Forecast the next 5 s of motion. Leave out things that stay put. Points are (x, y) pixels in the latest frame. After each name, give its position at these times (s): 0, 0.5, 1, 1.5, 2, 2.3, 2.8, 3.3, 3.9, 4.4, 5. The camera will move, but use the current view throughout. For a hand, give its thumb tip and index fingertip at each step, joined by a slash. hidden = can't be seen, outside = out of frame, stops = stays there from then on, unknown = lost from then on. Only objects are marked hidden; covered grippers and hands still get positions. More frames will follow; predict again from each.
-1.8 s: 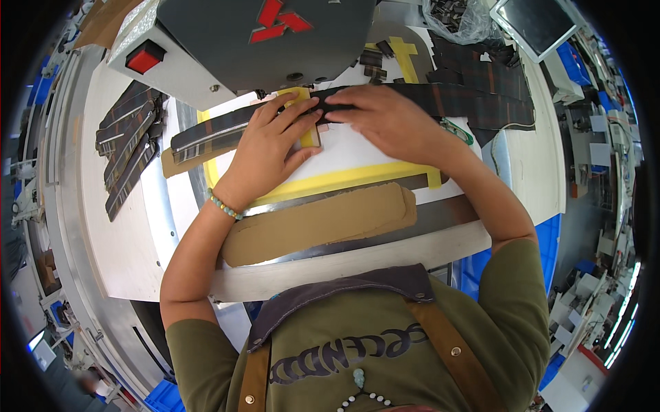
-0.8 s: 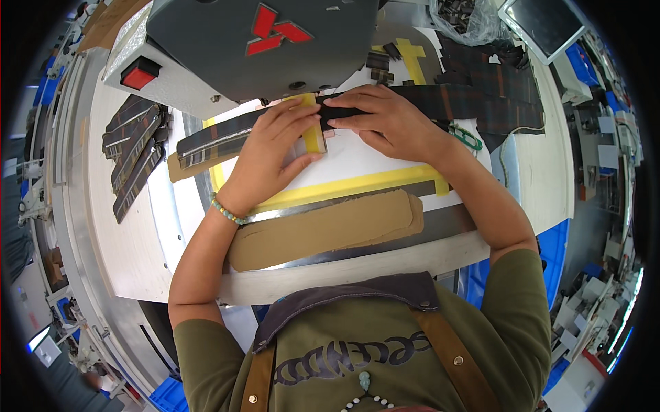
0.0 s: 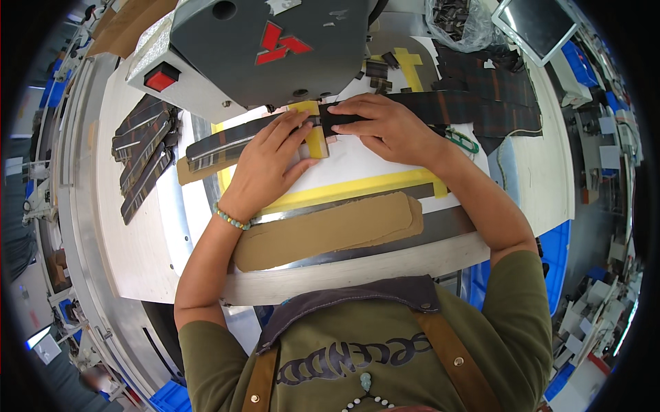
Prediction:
dark plaid fabric strip with zipper and tan lining: (325, 117) (325, 116) (323, 113) (325, 104) (321, 103) (330, 121) (325, 117) stops
small dark plaid fabric tab: hidden hidden hidden hidden hidden (364, 71) (321, 115) stops
left hand: (310, 164)/(311, 124) (303, 159)/(306, 125) (286, 141)/(303, 112) (271, 139)/(288, 107) (282, 147)/(298, 120) (290, 158)/(303, 130) (310, 160)/(315, 124) (329, 159)/(328, 120) (326, 162)/(324, 121) (317, 162)/(318, 123) (311, 161)/(308, 125)
right hand: (359, 132)/(339, 133) (356, 128)/(336, 128) (356, 117)/(333, 116) (360, 107)/(345, 101) (352, 131)/(326, 119) (375, 110)/(358, 95) (353, 135)/(332, 124) (360, 130)/(335, 120) (353, 136)/(335, 122) (354, 139)/(337, 126) (354, 140)/(337, 130)

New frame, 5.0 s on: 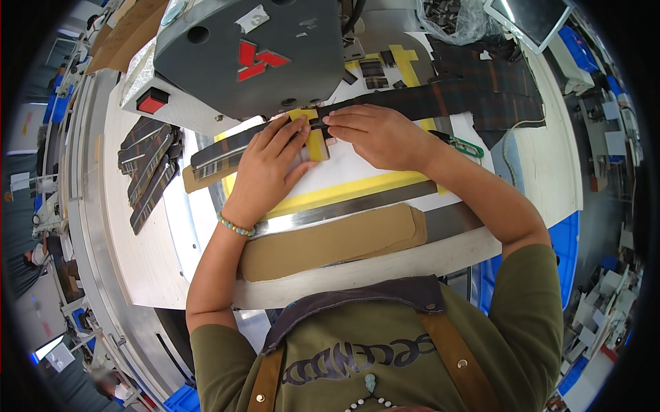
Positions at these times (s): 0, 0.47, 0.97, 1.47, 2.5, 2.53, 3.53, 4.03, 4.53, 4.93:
dark plaid fabric strip with zipper and tan lining: (322, 119) (319, 115) (319, 113) (318, 114) (316, 108) (317, 107) (332, 108) (321, 119) (315, 120) (313, 120)
small dark plaid fabric tab: (319, 123) (317, 118) (316, 114) (315, 115) hidden hidden hidden (315, 108) stops
left hand: (311, 165)/(306, 131) (310, 164)/(307, 125) (310, 163)/(305, 120) (308, 164)/(303, 120) (309, 163)/(302, 117) (308, 163)/(302, 118) (296, 183)/(294, 150) (302, 164)/(305, 135) stops
right hand: (352, 142)/(335, 133) (352, 136)/(336, 127) (353, 133)/(334, 124) (354, 133)/(333, 126) (351, 126)/(331, 117) (350, 126)/(331, 116) (381, 42)/(361, 24) (411, 72)/(395, 60) (356, 117)/(333, 102) (350, 119)/(328, 103)

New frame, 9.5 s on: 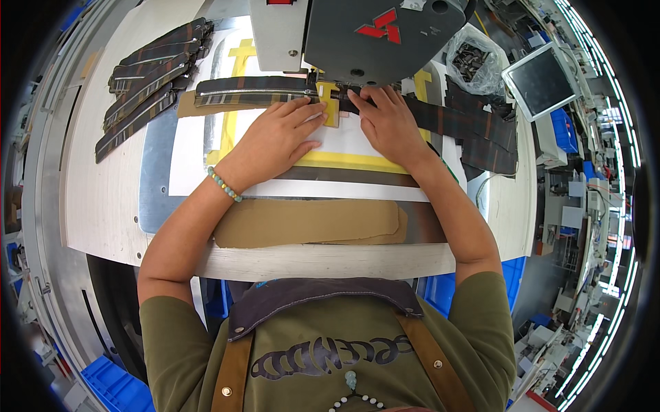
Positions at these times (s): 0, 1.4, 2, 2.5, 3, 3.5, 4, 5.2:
dark plaid fabric strip with zipper and tan lining: (341, 99) (342, 100) (337, 111) (331, 177) (350, 190) (358, 188) (340, 174) (189, 143)
green thread snips: hidden hidden hidden hidden (430, 171) (362, 137) hidden (458, 177)
small dark plaid fabric tab: (339, 95) (339, 95) (334, 104) (345, 144) (356, 190) (367, 189) (348, 172) (60, 82)
left hand: (314, 145)/(323, 117) (289, 97)/(288, 76) (297, 96)/(282, 90) (282, 161)/(283, 160) (338, 192)/(338, 171) (348, 188)/(348, 174) (329, 171)/(325, 166) (53, 124)/(58, 109)
right hand: (364, 117)/(353, 97) (362, 118)/(353, 101) (347, 108)/(355, 105) (360, 165)/(364, 176) (432, 176)/(431, 153) (352, 137)/(342, 136) (344, 147)/(350, 139) (304, 192)/(283, 202)

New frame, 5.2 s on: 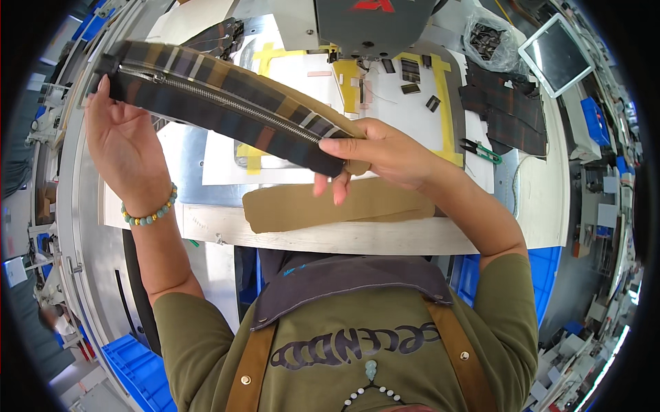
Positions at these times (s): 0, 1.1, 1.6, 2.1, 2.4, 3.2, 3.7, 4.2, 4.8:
dark plaid fabric strip with zipper and tan lining: (222, 105) (276, 100) (289, 97) (294, 96) (297, 95) (287, 94) stops
left hand: (101, 95)/(105, 84) (297, 85)/(291, 87) (310, 83)/(304, 82) (309, 85)/(303, 84) (305, 86)/(299, 72) (284, 95)/(279, 86) (297, 88)/(293, 85) (304, 85)/(300, 83) (291, 85)/(291, 83)
right hand: (323, 145)/(307, 162) (390, 105)/(396, 109) (383, 113)/(376, 99) (374, 119)/(360, 103) (372, 120)/(361, 106) (374, 118)/(363, 105) (373, 119)/(360, 103) (377, 116)/(368, 101) (381, 109)/(376, 98)

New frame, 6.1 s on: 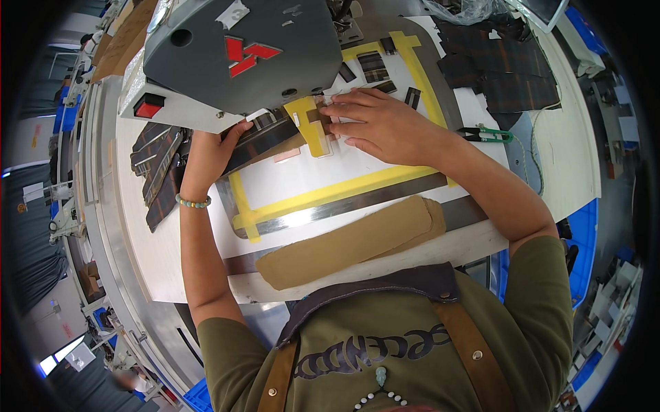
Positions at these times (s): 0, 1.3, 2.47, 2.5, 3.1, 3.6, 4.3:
dark plaid fabric strip with zipper and tan lining: (256, 141) (266, 144) stops
left hand: (246, 126)/(241, 125) (278, 126)/(275, 119) (267, 128)/(265, 126) (267, 128)/(265, 126) (268, 127)/(267, 121) stops

